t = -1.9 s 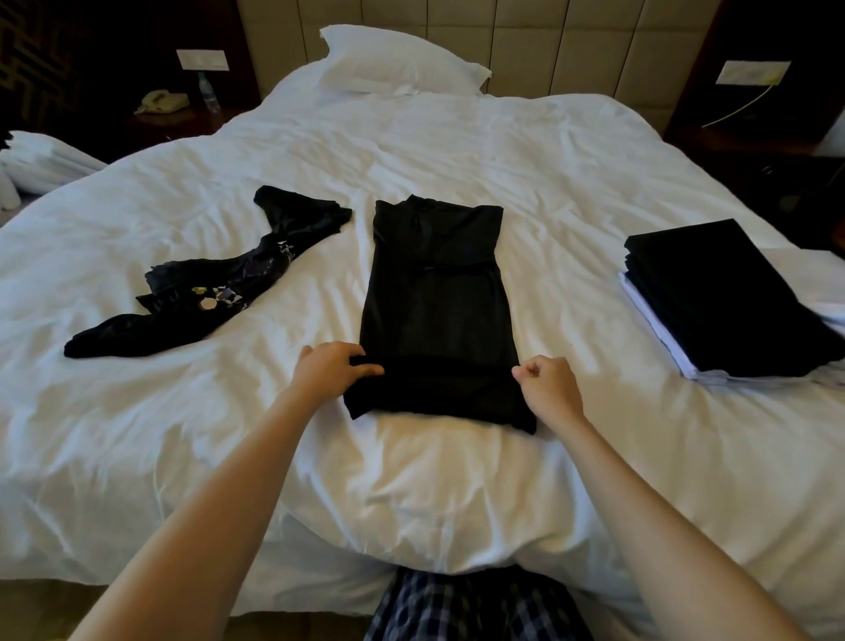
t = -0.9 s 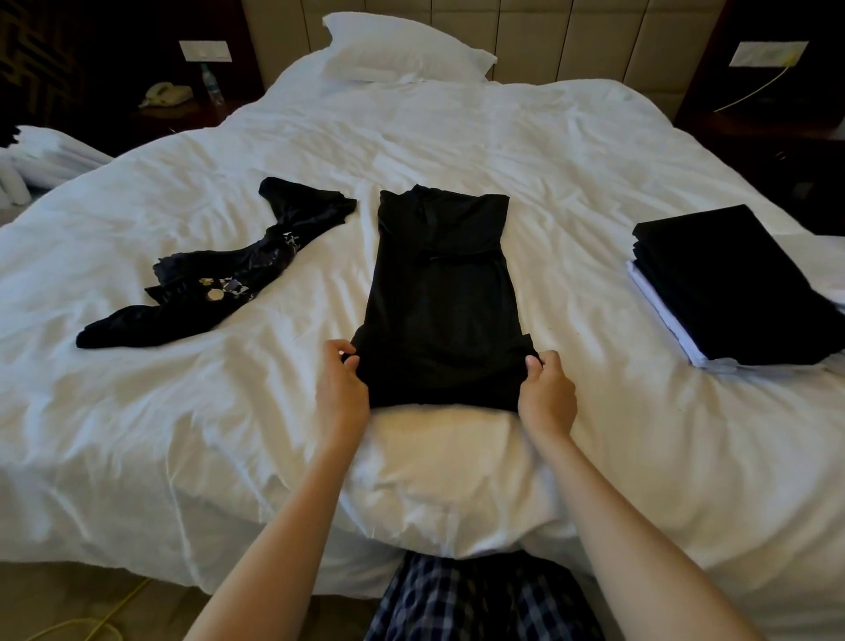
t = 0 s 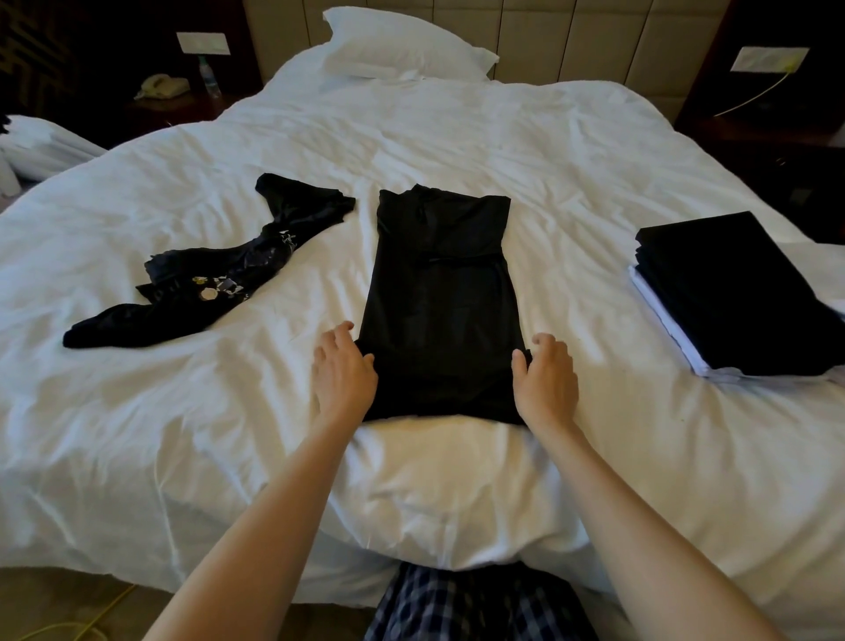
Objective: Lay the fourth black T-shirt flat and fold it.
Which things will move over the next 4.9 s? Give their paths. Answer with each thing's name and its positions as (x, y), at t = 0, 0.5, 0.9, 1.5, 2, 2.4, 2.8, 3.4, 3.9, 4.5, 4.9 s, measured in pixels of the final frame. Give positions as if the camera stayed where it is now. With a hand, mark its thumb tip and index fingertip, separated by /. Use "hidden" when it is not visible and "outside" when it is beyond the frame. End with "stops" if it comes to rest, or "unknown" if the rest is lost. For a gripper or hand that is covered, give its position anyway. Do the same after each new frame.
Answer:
plain black T-shirt: (441, 301) (443, 301) (443, 301) (441, 300) (440, 289) (443, 337) (442, 340) (443, 341) (442, 348) (442, 344) (442, 331)
left hand: (365, 349)/(344, 322) (421, 335)/(411, 306) (414, 263)/(394, 245) (400, 219)/(388, 227) (391, 210)/(398, 203) (370, 292)/(383, 275) (382, 287)/(401, 250) (352, 283)/(354, 265) (379, 298)/(363, 301) (392, 260)/(381, 263) (368, 291)/(367, 270)
right hand: (520, 346)/(535, 341) (481, 344)/(492, 319) (491, 265)/(513, 254) (476, 223)/(484, 231) (488, 224)/(489, 209) (500, 291)/(481, 278) (472, 309)/(461, 257) (504, 286)/(498, 275) (497, 292)/(512, 295) (487, 285)/(496, 280) (507, 295)/(512, 274)

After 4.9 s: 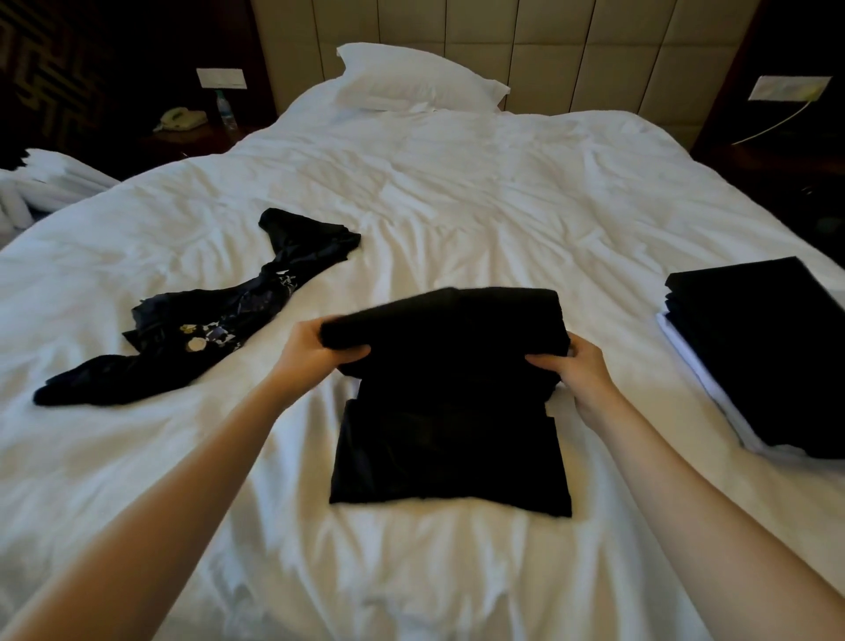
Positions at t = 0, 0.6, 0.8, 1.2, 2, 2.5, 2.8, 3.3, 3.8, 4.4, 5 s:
plain black T-shirt: (450, 397) (447, 438) (446, 441) (446, 441) (451, 441) (517, 409) (610, 383) (812, 354) (766, 349) (765, 336) (739, 330)
left hand: (366, 350)/(366, 329) (298, 436)/(344, 430) (390, 385)/(418, 345) (399, 394)/(374, 368) (367, 473)/(380, 466) (471, 429)/(475, 409) (569, 386)/(578, 366) (779, 326)/(799, 309) (782, 313)/(786, 319) (774, 339)/(705, 293) (544, 352)/(521, 292)
right hand: (524, 355)/(530, 330) (550, 385)/(530, 370) (458, 365)/(457, 330) (482, 399)/(503, 371) (519, 450)/(510, 440) (598, 424)/(588, 419) (717, 428)/(701, 403) outside (834, 375)/(843, 392) outside (632, 384)/(641, 346)

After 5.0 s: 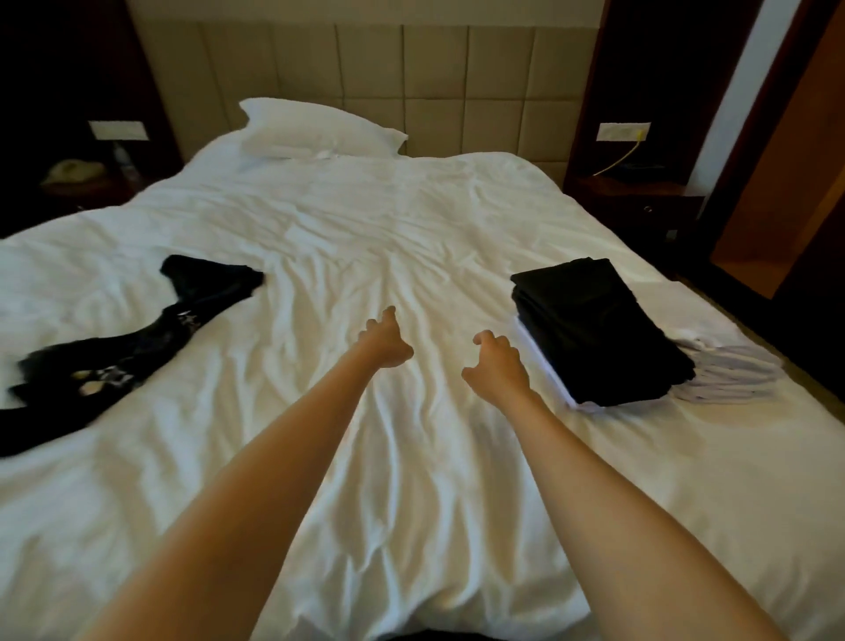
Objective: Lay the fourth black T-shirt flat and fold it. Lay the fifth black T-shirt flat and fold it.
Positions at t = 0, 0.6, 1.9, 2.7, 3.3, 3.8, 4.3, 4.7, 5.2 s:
black T-shirt with necklace print: (116, 357) (116, 357) (169, 408) (207, 487) (257, 473) (257, 479) (215, 488) (222, 468) (256, 392)
left hand: (403, 350)/(385, 305) (192, 412)/(174, 378) (200, 471)/(218, 450) (108, 474)/(129, 463) (197, 520)/(197, 473) (260, 517)/(259, 485) (172, 409)/(172, 401) (163, 458)/(157, 434) (10, 321)/(50, 298)
right hand: (469, 365)/(477, 336) (284, 418)/(281, 388) (239, 396)/(242, 410) (271, 495)/(280, 481) (325, 365)/(323, 353) (380, 385)/(378, 375) (251, 448)/(237, 384) (330, 344)/(318, 332) (399, 311)/(376, 315)

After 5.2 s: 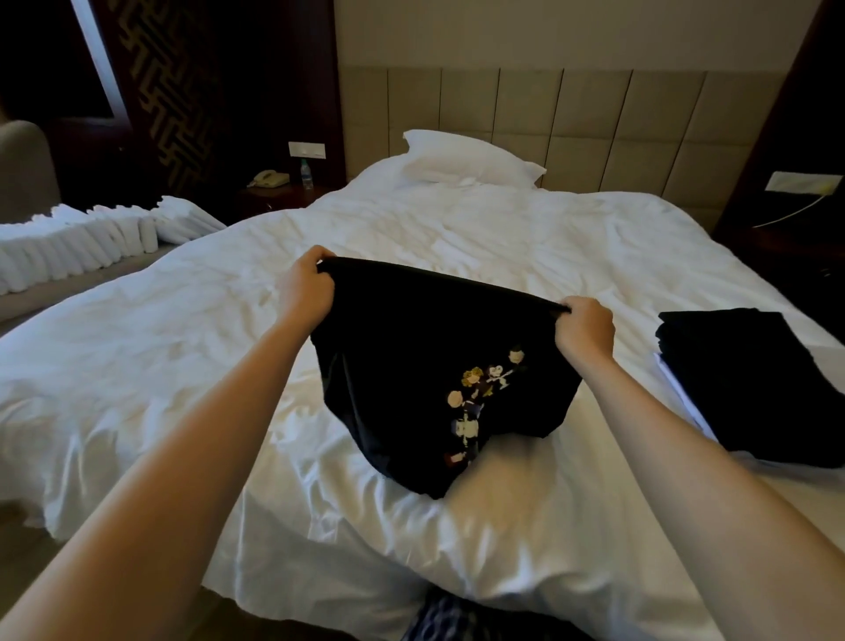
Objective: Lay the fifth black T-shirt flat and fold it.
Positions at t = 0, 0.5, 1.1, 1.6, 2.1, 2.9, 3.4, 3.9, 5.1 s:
black T-shirt with necklace print: (436, 363) (464, 367) (490, 405) (529, 392) (487, 427) (433, 437) (381, 425) (364, 442) (340, 422)
left hand: (314, 275)/(337, 264) (345, 278)/(353, 281) (488, 323)/(477, 295) (475, 338)/(479, 339) (483, 364)/(479, 340) (492, 385)/(489, 325) (341, 334)/(320, 324) (373, 380)/(364, 348) (172, 311)/(175, 313)
right hand: (574, 320)/(550, 319) (593, 270)/(589, 287) (483, 289)/(485, 295) (608, 259)/(600, 276) (496, 323)/(485, 323) (474, 337)/(462, 344) (426, 415)/(427, 380) (351, 327)/(351, 337) (411, 373)/(397, 364)

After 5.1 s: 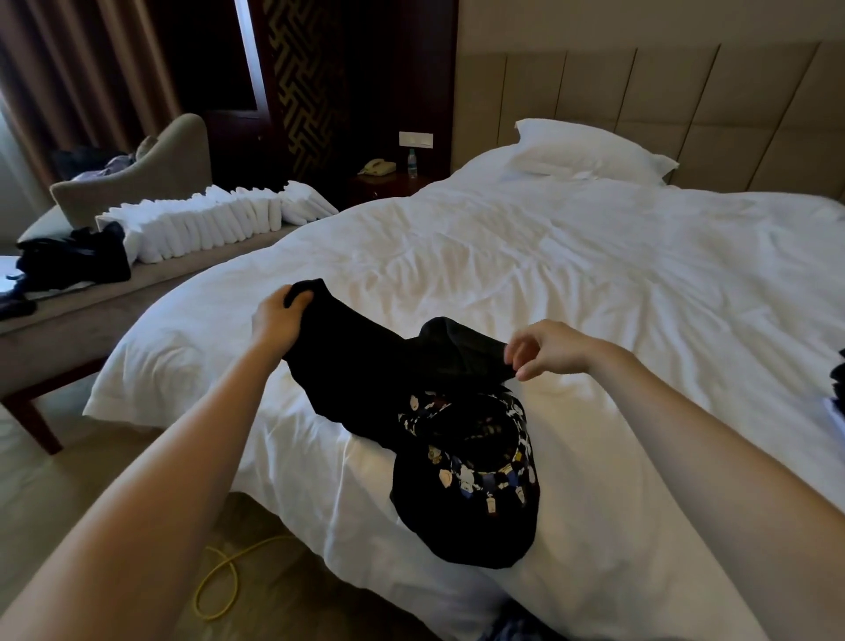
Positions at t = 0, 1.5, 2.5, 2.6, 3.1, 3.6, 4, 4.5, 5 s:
black T-shirt with necklace print: (442, 416) (461, 405) (470, 442) (471, 441) (470, 437) (467, 429) (484, 415) (504, 424) (487, 435)
left hand: (305, 289)/(305, 290) (357, 294)/(356, 308) (490, 305)/(504, 320) (493, 310)/(509, 325) (483, 315)/(477, 293) (506, 302)/(496, 300) (514, 251)/(515, 250) (461, 240)/(464, 243) (395, 289)/(405, 287)
right hand: (521, 379)/(507, 367) (536, 298)/(539, 313) (504, 298)/(483, 331) (504, 301)/(483, 331) (493, 315)/(474, 318) (509, 315)/(505, 304) (567, 314)/(578, 306) (547, 344)/(552, 340) (565, 384)/(562, 395)

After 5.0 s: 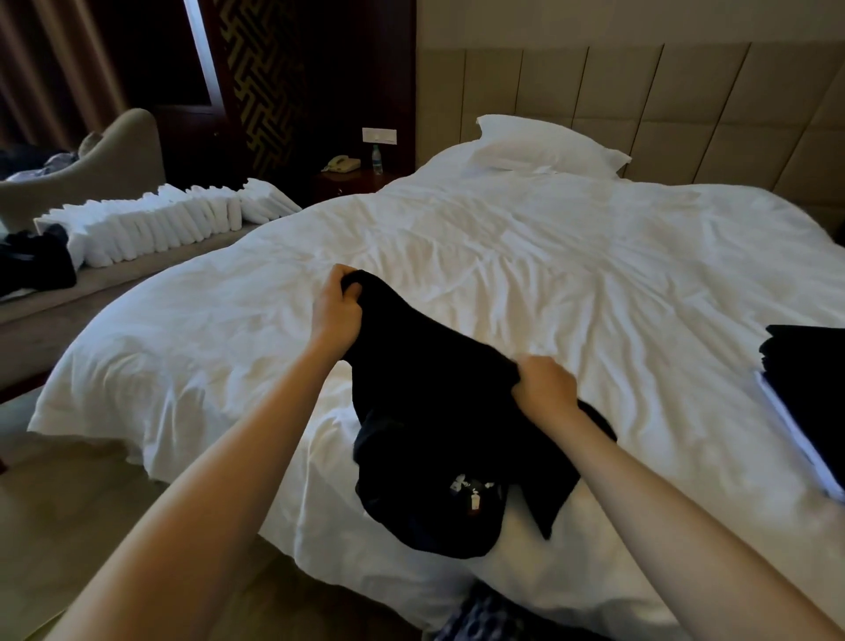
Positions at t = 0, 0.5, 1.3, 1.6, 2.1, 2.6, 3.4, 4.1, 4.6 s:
black T-shirt with necklace print: (446, 423) (425, 438) (466, 396) (464, 392) (447, 429) (450, 441) (447, 438) (475, 365) (495, 394)
left hand: (351, 283)/(360, 281) (331, 331)/(347, 307) (379, 276)/(395, 253) (373, 266)/(387, 237) (377, 293)/(385, 265) (368, 310)/(373, 284) (376, 325)/(381, 297) (345, 206)/(351, 176) (411, 205)/(418, 225)
right hand: (519, 369)/(517, 380) (451, 364)/(435, 359) (544, 284)/(546, 273) (541, 317)/(564, 317) (539, 382)/(535, 381) (553, 461)/(565, 473) (457, 607)/(491, 520) (684, 318)/(668, 319) (665, 334)/(677, 345)

